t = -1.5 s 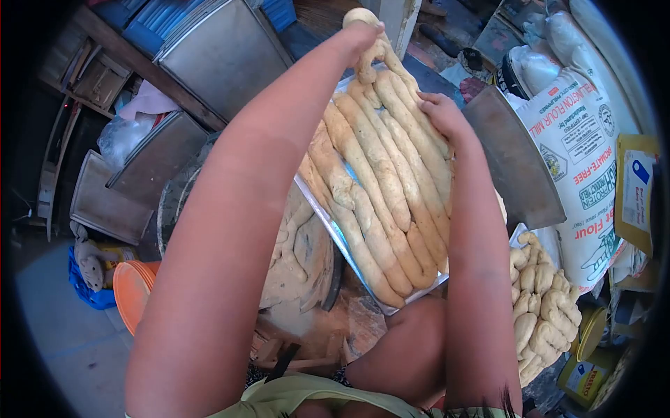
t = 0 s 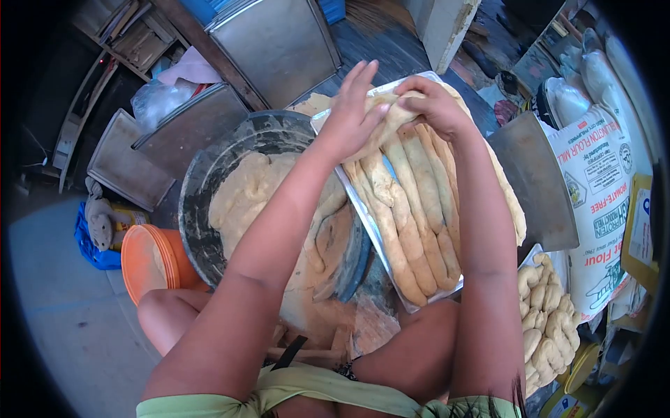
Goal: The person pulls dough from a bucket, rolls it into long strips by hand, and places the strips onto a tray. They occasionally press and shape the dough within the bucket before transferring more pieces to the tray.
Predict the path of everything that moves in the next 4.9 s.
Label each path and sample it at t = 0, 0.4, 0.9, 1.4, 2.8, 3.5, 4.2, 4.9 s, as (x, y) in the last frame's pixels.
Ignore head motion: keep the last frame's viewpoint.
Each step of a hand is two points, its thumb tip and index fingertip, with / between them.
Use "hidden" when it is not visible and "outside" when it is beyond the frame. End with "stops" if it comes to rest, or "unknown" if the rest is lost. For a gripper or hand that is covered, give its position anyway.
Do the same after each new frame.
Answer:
long dough strip: (317, 225) (317, 225) (317, 225) (317, 225) (251, 222) (280, 227) (380, 143) (400, 142)
left hand: (390, 105)/(383, 67) (371, 142)/(364, 114) (256, 221)/(250, 216) (291, 265)/(290, 265) (266, 231)/(261, 209) (254, 236)/(262, 220) (324, 173)/(324, 142) (359, 165)/(372, 147)
right hand: (394, 109)/(389, 85) (435, 86)/(438, 77) (298, 112)/(287, 93) (324, 220)/(325, 214) (230, 239)/(225, 222) (391, 163)/(384, 107) (445, 131)/(447, 102) (437, 148)/(421, 137)

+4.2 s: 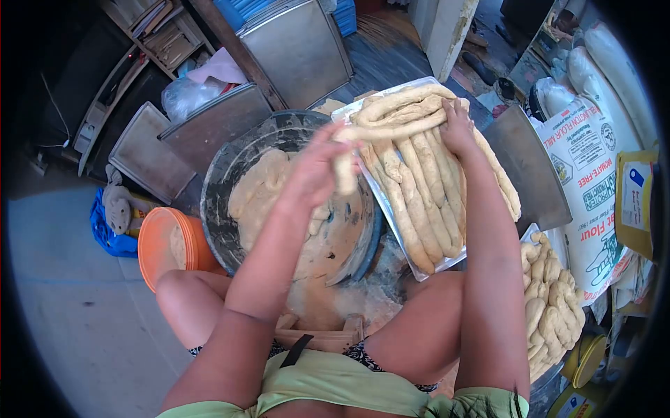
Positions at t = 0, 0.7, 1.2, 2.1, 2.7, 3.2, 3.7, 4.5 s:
long dough strip: (389, 131) (406, 130) (397, 136) (405, 134) stops
long dough strip: hidden hidden hidden hidden (306, 193) (305, 195) (320, 203) (282, 188)
left hand: (349, 139)/(348, 121) (373, 147)/(383, 133) (341, 177)/(336, 158) (305, 189)/(295, 179) (291, 204)/(289, 198) (269, 194)/(276, 188) (327, 234)/(326, 228) (265, 183)/(269, 183)
right hand: (444, 124)/(444, 100) (436, 135)/(423, 127) (428, 129)/(421, 123) (336, 184)/(324, 175) (316, 173)/(326, 175) (328, 181)/(326, 175) (308, 194)/(312, 199) (291, 215)/(289, 202)

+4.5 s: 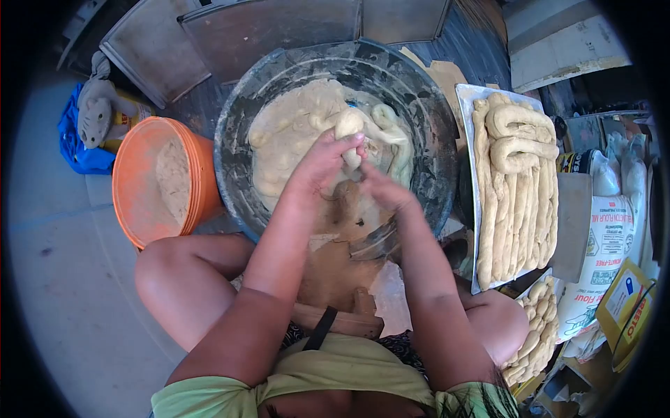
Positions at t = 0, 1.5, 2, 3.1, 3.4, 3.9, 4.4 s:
long dough strip: (350, 136) (332, 196) (310, 96) (570, 171) (532, 179) (504, 173) (504, 173)
left hand: (359, 134)/(361, 135) (344, 184)/(345, 179) (165, 42)/(185, 23) (609, 229)/(620, 217) (509, 195)/(524, 185) (416, 156)/(401, 135) (298, 217)/(283, 210)
right hand: (361, 179)/(354, 157) (337, 179)/(340, 162) (411, 165)/(412, 156) (566, 160)/(567, 150) (570, 182)/(568, 173) (550, 153)/(567, 150) (539, 147)/(554, 139)

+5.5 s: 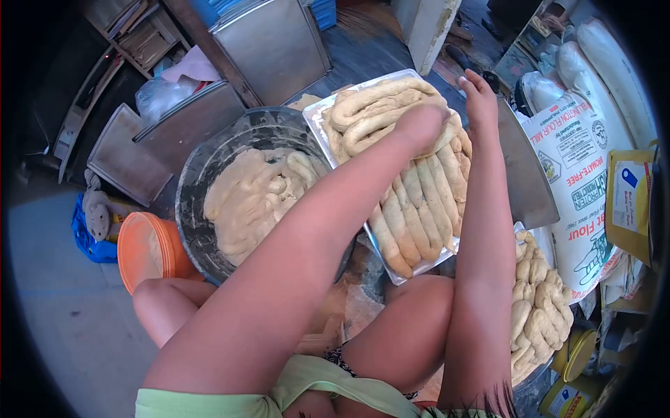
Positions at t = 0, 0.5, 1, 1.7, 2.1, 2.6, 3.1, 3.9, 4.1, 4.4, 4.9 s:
long dough strip: (445, 136) (442, 141) (405, 151) stops
long dough strip: hidden hidden hidden hidden hidden hidden hidden (306, 187) (295, 204) (272, 225) (267, 178)
left hand: (447, 117)/(443, 113) (450, 144)/(444, 108) (245, 218)/(232, 214) (249, 242)/(255, 248) (232, 221)/(238, 221) (261, 253)/(258, 261) (264, 200)/(268, 202) (265, 217)/(268, 220) (265, 212)/(271, 215) (266, 211)/(273, 209) (255, 228)/(245, 214)
right hand: (460, 76)/(466, 70) (449, 92)/(448, 92) (371, 80)/(372, 55) (278, 216)/(289, 219) (283, 170)/(286, 166) (282, 251)/(294, 260) (310, 173)/(307, 171) (304, 196)/(322, 174) (280, 203)/(298, 196) (273, 223)/(275, 215) (311, 221)/(312, 206)

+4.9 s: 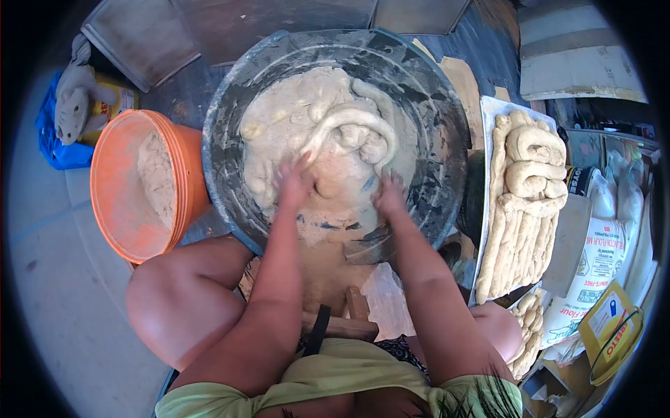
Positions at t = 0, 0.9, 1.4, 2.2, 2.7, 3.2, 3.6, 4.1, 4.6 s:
long dough strip: (351, 117) (344, 179) (337, 183) (373, 130) (401, 214) (191, 60) (317, 168) (482, 188) (537, 219)
left hand: (315, 175)/(306, 151) (325, 198)/(301, 185) (322, 187)/(325, 192) (350, 110)/(352, 98) (483, 114)/(484, 135) unknown
right hand: (377, 187)/(385, 172) (368, 198)/(384, 183) (335, 191)/(333, 188) (350, 153)/(362, 127) (417, 223)/(506, 141) (361, 227)/(369, 209) (507, 256)/(498, 229) (552, 215)/(559, 195) (576, 224)/(573, 216)

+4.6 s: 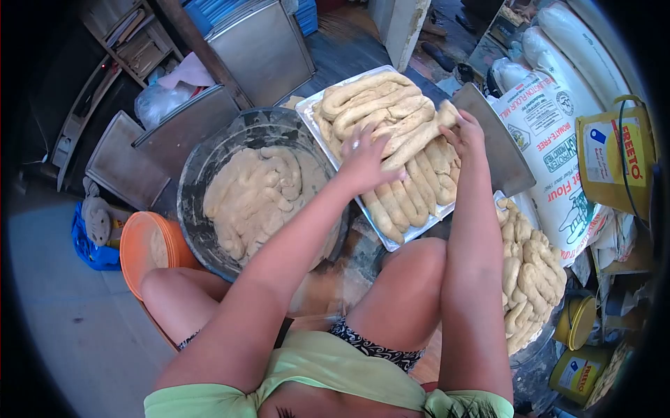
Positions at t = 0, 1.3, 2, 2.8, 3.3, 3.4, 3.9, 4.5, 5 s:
long dough strip: (416, 141) (396, 152) stops
long dough strip: hidden hidden (278, 166) (288, 200) (251, 156) (245, 110) (243, 177) (171, 188) (307, 162)
left hand: (400, 173)/(385, 130) (252, 216)/(242, 213) (261, 211)/(262, 212) (272, 212)/(274, 209) (270, 195)/(270, 176) (278, 204)/(276, 190) (237, 180)/(242, 159) (54, 164)/(56, 157) (180, 168)/(193, 144)
right hand: (450, 110)/(446, 108) (260, 105)/(255, 90) (286, 159)/(288, 156) (289, 225)/(290, 207) (226, 156)/(222, 134) (205, 97)/(207, 73) (252, 184)/(241, 156) (290, 209)/(289, 200) (462, 146)/(454, 132)

